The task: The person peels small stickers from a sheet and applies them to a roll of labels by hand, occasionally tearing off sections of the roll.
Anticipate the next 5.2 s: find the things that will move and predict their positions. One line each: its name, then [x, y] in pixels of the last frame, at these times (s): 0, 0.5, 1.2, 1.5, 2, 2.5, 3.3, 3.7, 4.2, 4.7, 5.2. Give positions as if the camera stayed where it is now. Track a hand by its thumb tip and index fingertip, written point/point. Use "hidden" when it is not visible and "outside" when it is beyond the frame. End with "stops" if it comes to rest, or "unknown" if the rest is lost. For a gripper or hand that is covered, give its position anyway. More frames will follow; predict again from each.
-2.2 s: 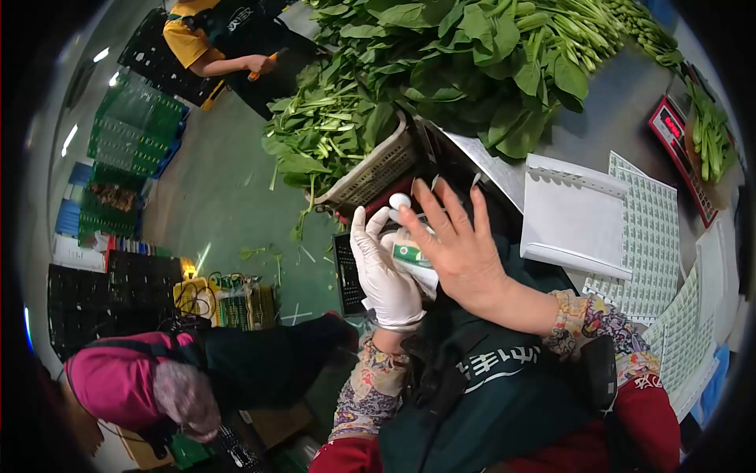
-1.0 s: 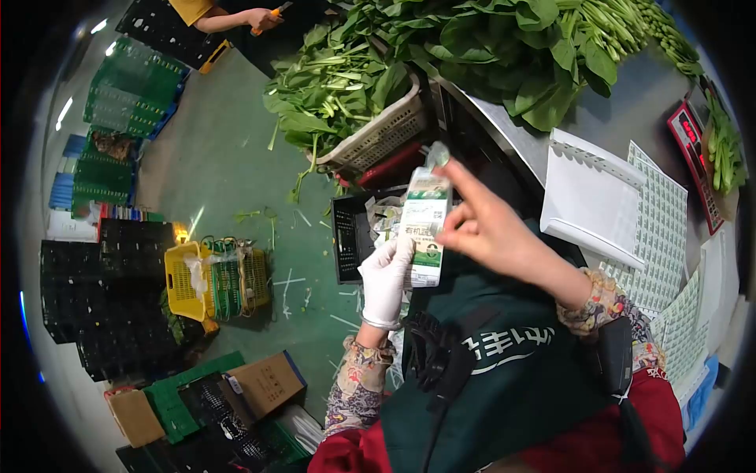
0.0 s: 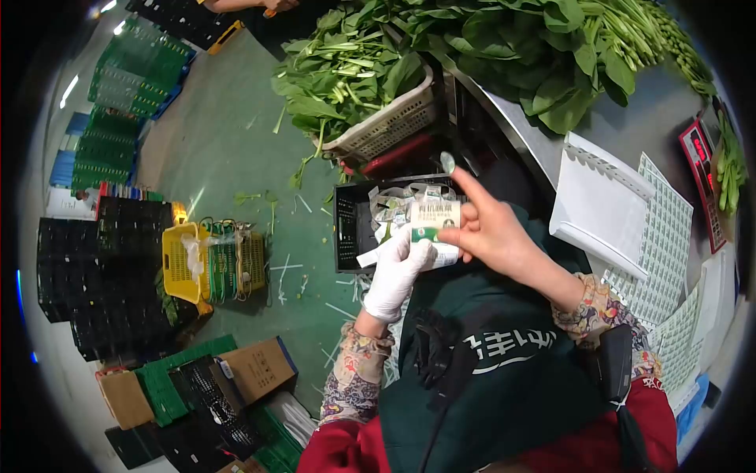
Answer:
strip of green and white labels: [435, 229] [433, 244] [432, 232] [434, 245] [511, 240] [541, 230] [486, 227] [443, 243] [461, 221] [454, 246] [434, 246]
mostly empty white sticker sheet: [601, 206] [601, 206] [601, 206] [601, 206] [571, 242] [578, 242] [582, 224] stops
left hand: [429, 240]/[437, 237] [413, 225]/[424, 222] [411, 231]/[421, 233] [421, 228]/[429, 236] [543, 193]/[532, 161] [570, 185]/[566, 185] [455, 158]/[442, 124] [424, 239]/[433, 240] [452, 241]/[456, 226] [440, 226]/[447, 226] [418, 228]/[427, 226]
right hand: [450, 229]/[455, 167] [439, 246]/[453, 219] [448, 241]/[468, 246] [568, 194]/[575, 168] [611, 197]/[606, 189] [587, 155]/[582, 143] [517, 232]/[509, 169] [499, 209]/[480, 168] [476, 215]/[487, 136] [462, 252]/[452, 188] [447, 253]/[443, 208]

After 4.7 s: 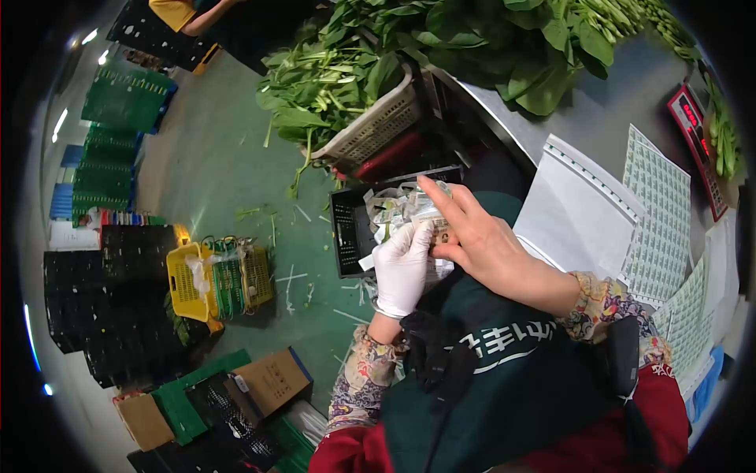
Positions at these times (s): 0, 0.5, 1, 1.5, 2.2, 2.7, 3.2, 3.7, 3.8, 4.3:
strip of green and white labels: [438, 242] [419, 244] [398, 210] [386, 257] [370, 260] [366, 272] [371, 308] [311, 339] [315, 341] [367, 318]
single green and white label: hidden hidden hidden hidden [384, 195] [374, 194] [366, 223] [385, 333] [391, 332] [335, 256]
small round sticker: hidden hidden hidden [389, 212] [394, 144] [388, 152] [371, 175] [351, 295] [357, 314] [368, 224]
left hand: [423, 224]/[431, 223] [402, 228]/[412, 225] [385, 208]/[393, 197] [375, 237]/[384, 229] [361, 289]/[328, 248] [393, 326]/[367, 297] [380, 350]/[392, 339] [284, 313]/[296, 303] [288, 316]/[298, 305] [358, 300]/[361, 289]
right hand: [446, 248]/[426, 184] [431, 250]/[423, 205] [417, 229]/[421, 151] [398, 257]/[396, 207] [388, 201]/[400, 151] [379, 195]/[384, 160] [368, 218]/[374, 178] [400, 313]/[355, 283] [406, 322]/[360, 309] [366, 263]/[353, 231]

